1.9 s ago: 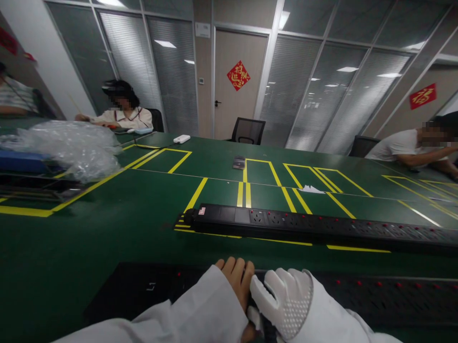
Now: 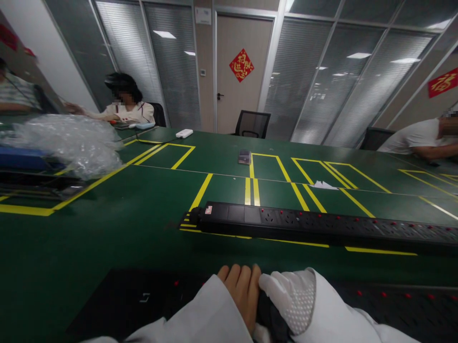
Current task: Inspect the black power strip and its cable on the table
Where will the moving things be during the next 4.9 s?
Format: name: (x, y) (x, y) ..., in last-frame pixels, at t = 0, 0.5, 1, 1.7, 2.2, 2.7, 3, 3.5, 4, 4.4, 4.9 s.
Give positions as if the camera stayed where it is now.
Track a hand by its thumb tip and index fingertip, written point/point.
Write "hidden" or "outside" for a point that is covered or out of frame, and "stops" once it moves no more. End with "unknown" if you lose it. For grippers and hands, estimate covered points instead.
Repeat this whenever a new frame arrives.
right hand: (263, 282)/(267, 289) (258, 280)/(262, 285) (242, 297)/(250, 278) (259, 310)/(256, 280) (253, 304)/(264, 288) (263, 298)/(266, 285) (251, 302)/(261, 282) (259, 311)/(258, 282) (260, 311)/(257, 282) (258, 304)/(261, 282) (264, 283)/(264, 285)

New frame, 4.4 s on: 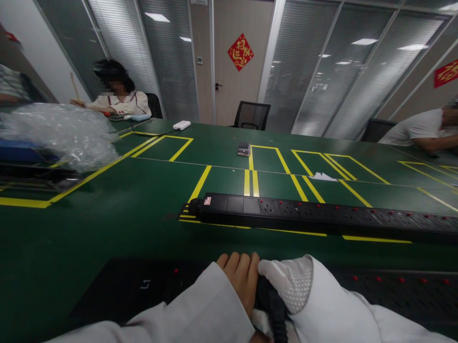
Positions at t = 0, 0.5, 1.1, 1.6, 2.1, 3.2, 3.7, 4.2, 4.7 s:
right hand: (256, 293)/(260, 271) (263, 273)/(263, 275) (266, 278)/(265, 275) (261, 282)/(265, 276) (260, 295)/(259, 271) (257, 292)/(260, 270) (256, 290)/(261, 275) (260, 300)/(258, 274) (260, 299)/(257, 273)

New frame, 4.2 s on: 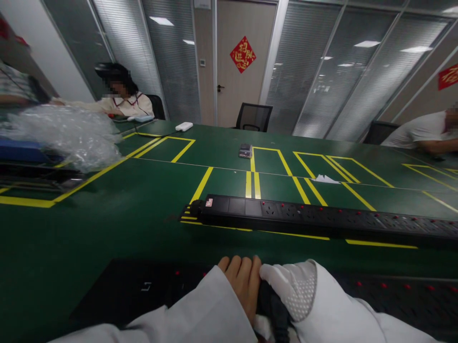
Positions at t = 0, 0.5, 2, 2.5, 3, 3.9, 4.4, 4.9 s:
long black power strip: (352, 288) (353, 287) (352, 287) (292, 295) (394, 311) (386, 306) (406, 306) (379, 298)
black plug with cable: (273, 302) (273, 301) (272, 301) (328, 277) (315, 307) (304, 302) (303, 298) (286, 300)
left hand: (249, 267)/(257, 256) (251, 273)/(259, 257) (251, 268)/(257, 260) (264, 325)/(257, 257) (263, 321)/(256, 256) (264, 321)/(257, 255) (271, 267)/(275, 252) (267, 270)/(269, 258)
right hand: (262, 301)/(261, 275) (263, 300)/(260, 274) (260, 279)/(266, 276) (312, 264)/(299, 251) (311, 277)/(306, 274) (289, 284)/(289, 279) (298, 312)/(297, 262) (281, 273)/(281, 273)

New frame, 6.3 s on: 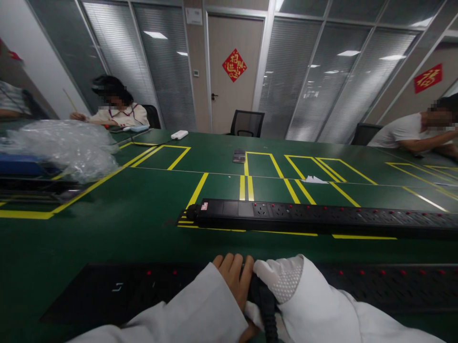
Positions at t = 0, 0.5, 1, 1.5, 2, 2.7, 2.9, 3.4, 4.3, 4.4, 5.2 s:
left hand: (241, 264)/(250, 257) (241, 266)/(250, 258) (246, 275)/(250, 259) (244, 266)/(251, 259) (244, 268)/(251, 258) (246, 274)/(251, 257) (252, 284)/(251, 258) (247, 271)/(252, 257) (250, 277)/(252, 258) (247, 274)/(251, 258) (249, 280)/(251, 258)
right hand: (262, 266)/(261, 272) (264, 266)/(263, 275) (261, 270)/(261, 275) (260, 267)/(259, 272) (251, 273)/(259, 274) (252, 276)/(258, 271) (252, 301)/(256, 270) stops

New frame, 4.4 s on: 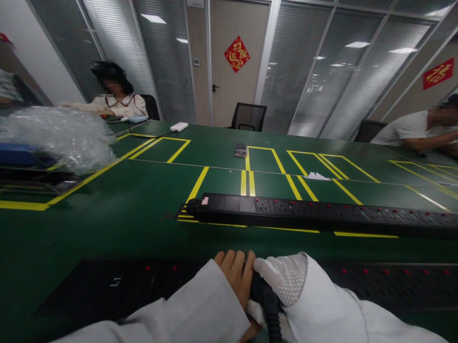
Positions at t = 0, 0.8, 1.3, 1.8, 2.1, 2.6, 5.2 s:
left hand: (248, 270)/(252, 253) (250, 276)/(252, 253) (248, 273)/(252, 252) (248, 272)/(255, 250) (252, 267)/(254, 254) (254, 276)/(254, 253) (243, 261)/(253, 254)
right hand: (256, 299)/(258, 269) (255, 299)/(258, 268) (262, 265)/(262, 269) (264, 271)/(272, 269) (262, 275)/(263, 257) (262, 280)/(264, 262) unknown

